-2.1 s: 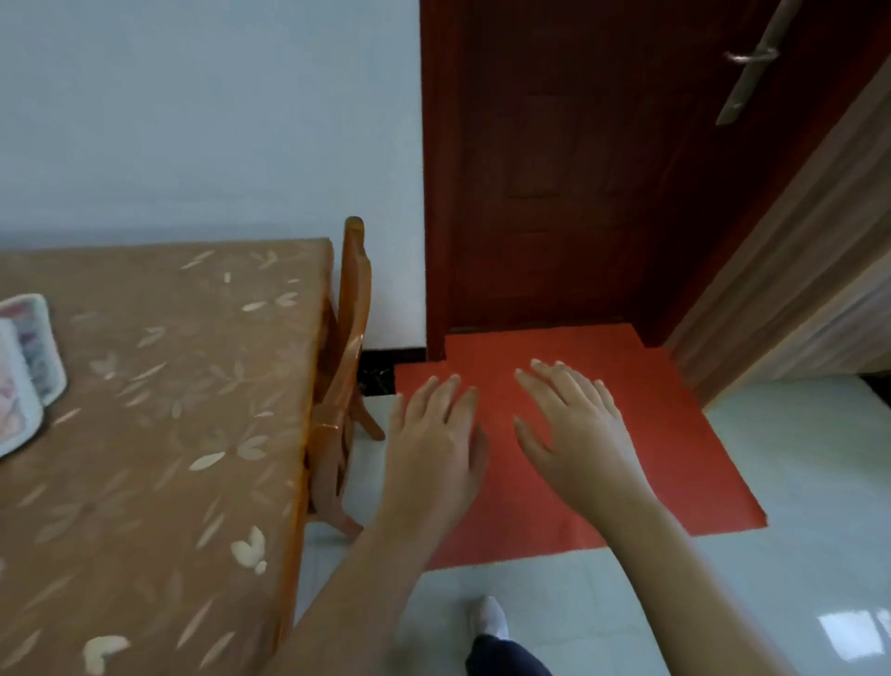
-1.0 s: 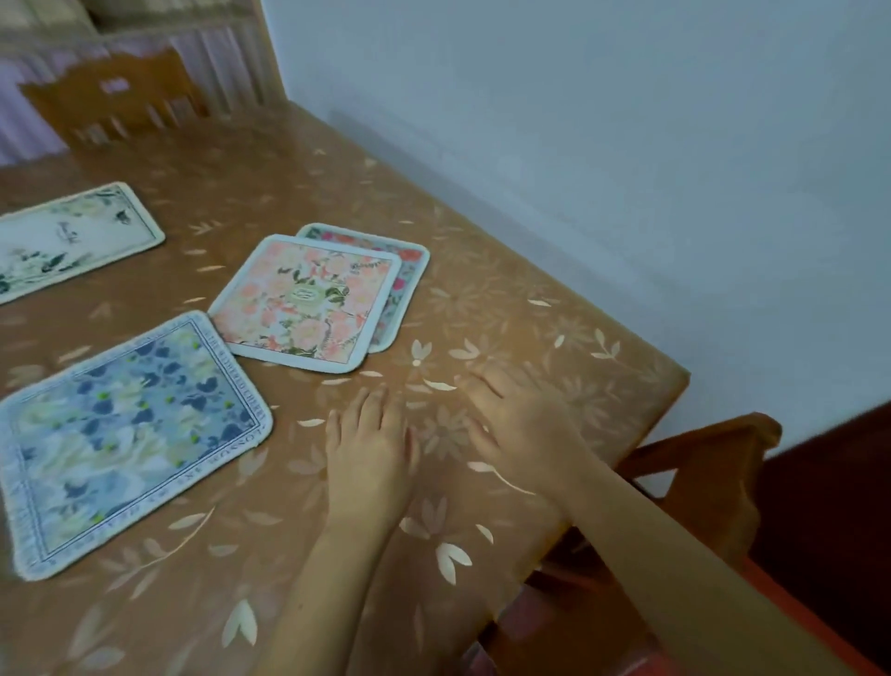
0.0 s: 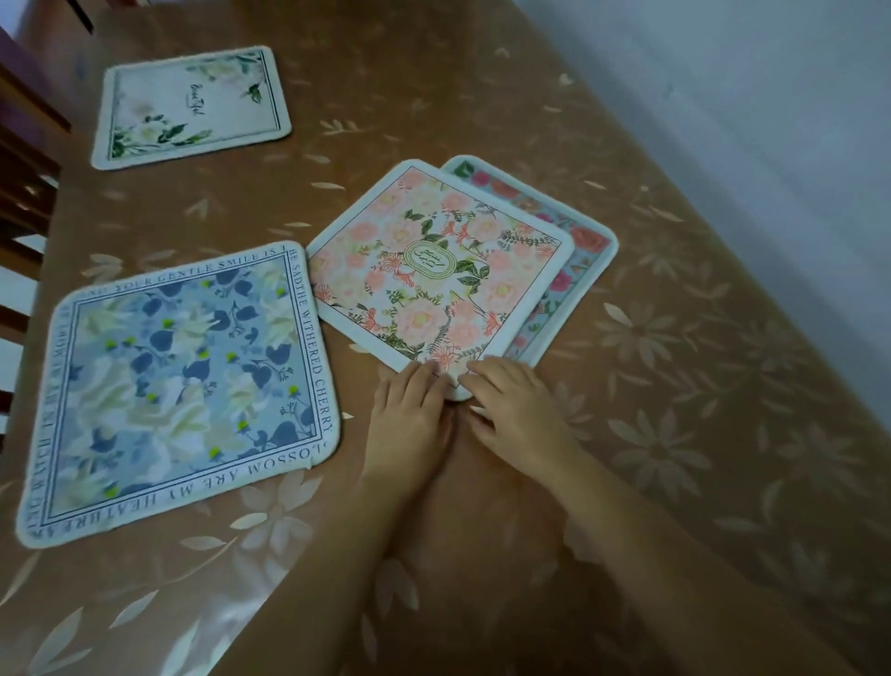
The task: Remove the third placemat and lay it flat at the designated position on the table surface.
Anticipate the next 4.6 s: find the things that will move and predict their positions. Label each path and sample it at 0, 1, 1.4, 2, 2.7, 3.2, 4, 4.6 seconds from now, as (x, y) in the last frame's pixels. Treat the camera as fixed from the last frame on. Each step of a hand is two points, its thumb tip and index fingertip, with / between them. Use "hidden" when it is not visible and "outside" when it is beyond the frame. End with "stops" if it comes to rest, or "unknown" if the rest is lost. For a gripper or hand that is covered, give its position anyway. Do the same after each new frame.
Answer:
pink floral placemat: (430, 265) (475, 308) (556, 429) (585, 517) (569, 515) (562, 512) (610, 570) (609, 566)
left hand: (447, 414)/(441, 382) (501, 449)/(504, 433) (581, 610)/(589, 589) outside outside/(573, 673) outside outside outside
right hand: (473, 412)/(467, 380) (535, 448)/(534, 446) (622, 624)/(625, 622) outside/(675, 667) outside/(639, 674) (724, 636)/(730, 639) outside outside

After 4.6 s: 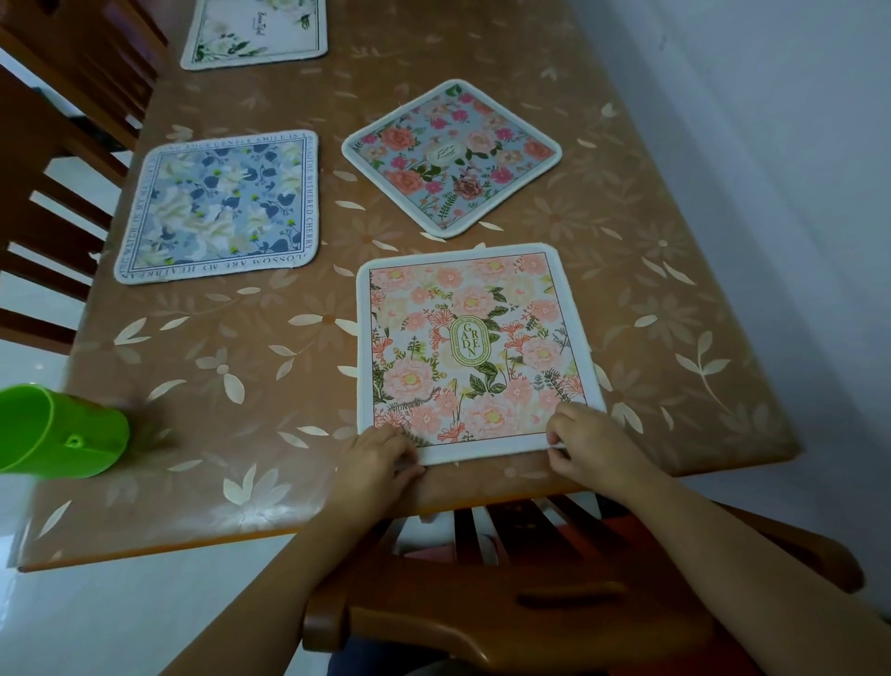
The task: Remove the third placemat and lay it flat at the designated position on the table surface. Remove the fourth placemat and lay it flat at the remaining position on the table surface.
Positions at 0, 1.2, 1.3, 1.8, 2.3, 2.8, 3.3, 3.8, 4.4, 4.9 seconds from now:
left hand: (417, 465)/(407, 456) (425, 468)/(409, 448) (426, 468)/(403, 425) (456, 424)/(426, 362) (454, 348)/(433, 302) (440, 284)/(432, 253) (424, 322)/(397, 283) (447, 396)/(416, 344) (416, 401)/(394, 353) (266, 490)/(243, 442)
right hand: (555, 442)/(555, 437) (552, 446)/(553, 435) (549, 446)/(552, 412) (488, 454)/(495, 367) (467, 367)/(466, 308) (462, 305)/(464, 258) (499, 330)/(509, 289) (497, 396)/(517, 351) (442, 396)/(447, 353) (307, 446)/(306, 390)

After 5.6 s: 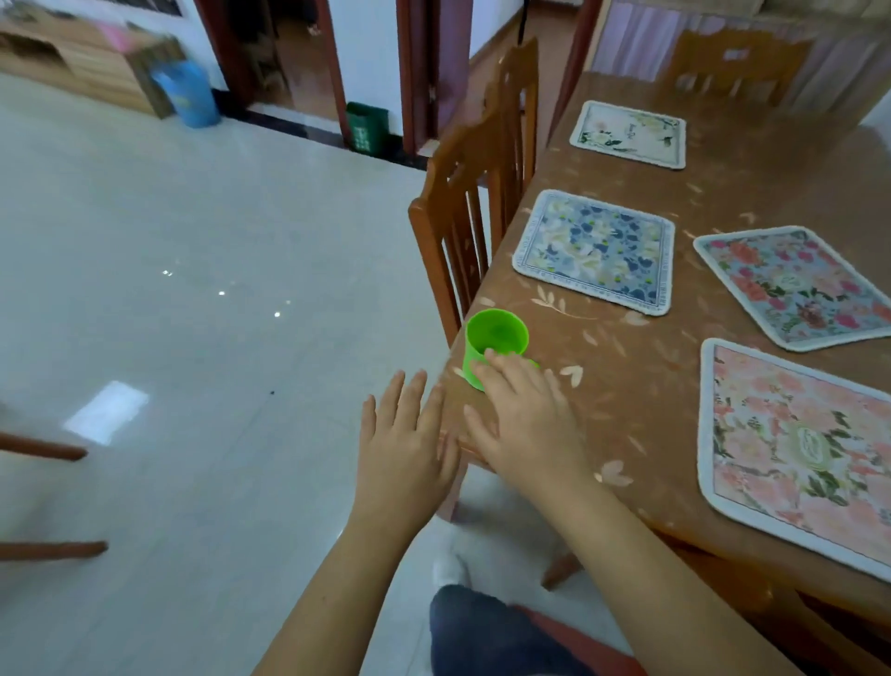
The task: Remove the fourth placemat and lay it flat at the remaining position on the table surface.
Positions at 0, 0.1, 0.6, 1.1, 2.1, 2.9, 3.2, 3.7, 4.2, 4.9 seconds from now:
light blue placemat with red roses: (796, 283) (796, 283) (796, 283) (796, 283) (796, 283) (796, 283) (796, 283) (796, 283) (797, 327) (739, 288)
left hand: (444, 440)/(433, 395) (412, 414)/(398, 378) (365, 262)/(357, 232) (354, 197)/(355, 172) (488, 98)/(503, 84) (609, 128)/(633, 124) (655, 179)/(681, 176) (698, 234)/(724, 232) (699, 247)/(715, 247) (684, 190)/(693, 186)
right hand: (470, 408)/(476, 365) (439, 383)/(442, 342) (385, 230)/(396, 204) (368, 161)/(386, 145) (493, 112)/(513, 100) (613, 140)/(637, 135) (655, 192)/(683, 189) (689, 249)/(713, 250) (704, 249)/(719, 255) (698, 218)/(703, 215)

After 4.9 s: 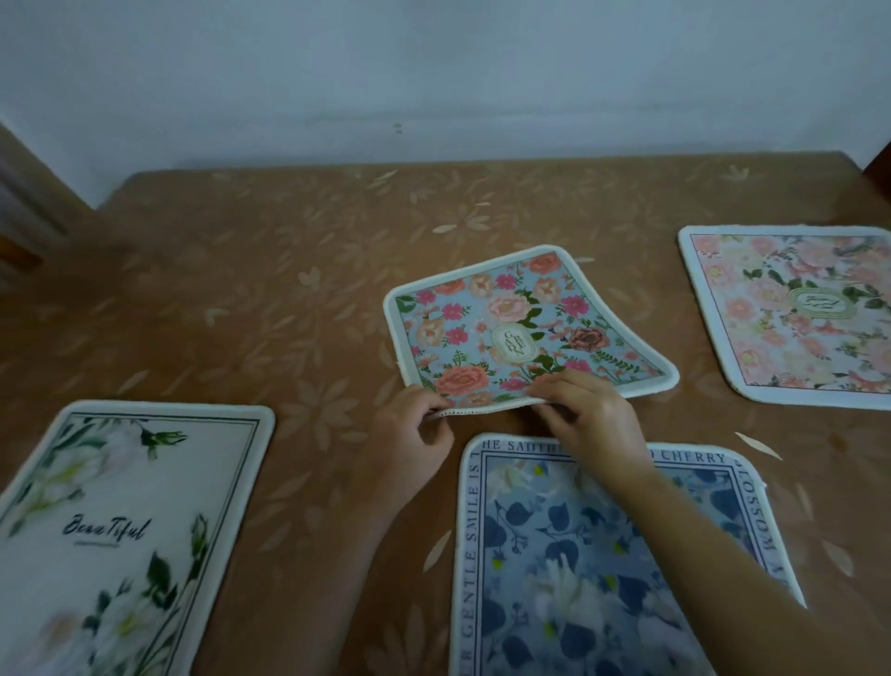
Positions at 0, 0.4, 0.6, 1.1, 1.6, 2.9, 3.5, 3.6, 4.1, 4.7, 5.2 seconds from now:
light blue placemat with red roses: (514, 342) (485, 459) (450, 544) outside hidden outside outside outside outside outside outside
left hand: (441, 424)/(448, 410) (411, 509)/(418, 504) (349, 572)/(352, 566) outside unknown
right hand: (537, 405)/(533, 395) (482, 508)/(481, 504) (460, 594)/(450, 584) outside unknown

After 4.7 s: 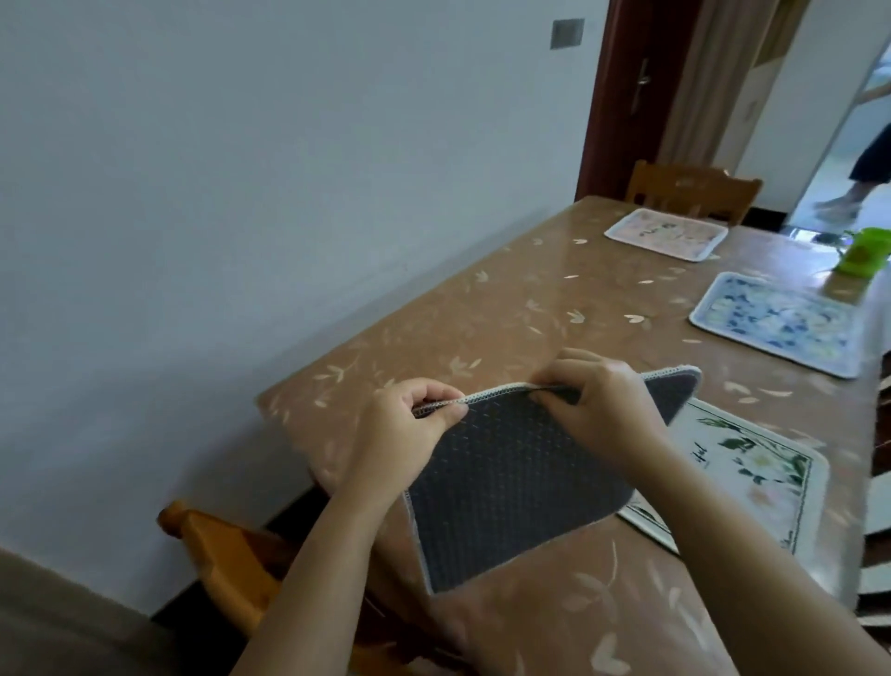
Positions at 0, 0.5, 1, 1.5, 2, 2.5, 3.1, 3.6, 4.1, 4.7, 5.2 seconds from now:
light blue placemat with red roses: (515, 474) (388, 336) (424, 413) (444, 436) (442, 435) (402, 414) (355, 403) (424, 341) (453, 377) (435, 429) (434, 430)
left hand: (464, 404)/(471, 396) (352, 307)/(347, 303) (434, 446)/(437, 445) (467, 538)/(470, 529) (451, 542)/(452, 508) (373, 456)/(374, 453) (327, 420)/(328, 416) (391, 307)/(392, 306) (408, 382)/(409, 378) (363, 466)/(365, 464) (362, 472)/(363, 467)
right hand: (536, 390)/(529, 387) (401, 292)/(399, 288) (474, 448)/(471, 437) (492, 520)/(492, 508) (462, 540)/(464, 520) (408, 478)/(413, 471) (349, 435)/(351, 430) (448, 347)/(449, 343) (463, 420)/(465, 417) (417, 510)/(421, 507) (433, 534)/(438, 532)

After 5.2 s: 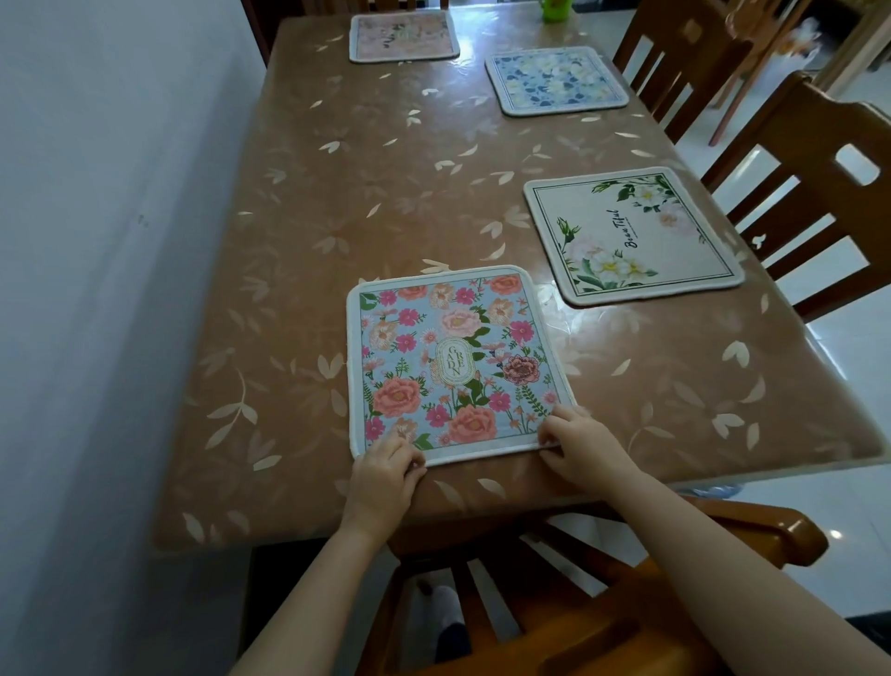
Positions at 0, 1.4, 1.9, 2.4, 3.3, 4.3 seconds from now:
left hand: (421, 470)/(420, 464) (416, 476)/(416, 476) (417, 481)/(416, 479) (415, 482)/(416, 479) (436, 461)/(418, 414) (420, 313)/(404, 285)
right hand: (546, 445)/(547, 439) (545, 458)/(548, 458) (541, 456)/(546, 455) (542, 456)/(546, 456) (509, 455)/(513, 399) (458, 311)/(479, 279)

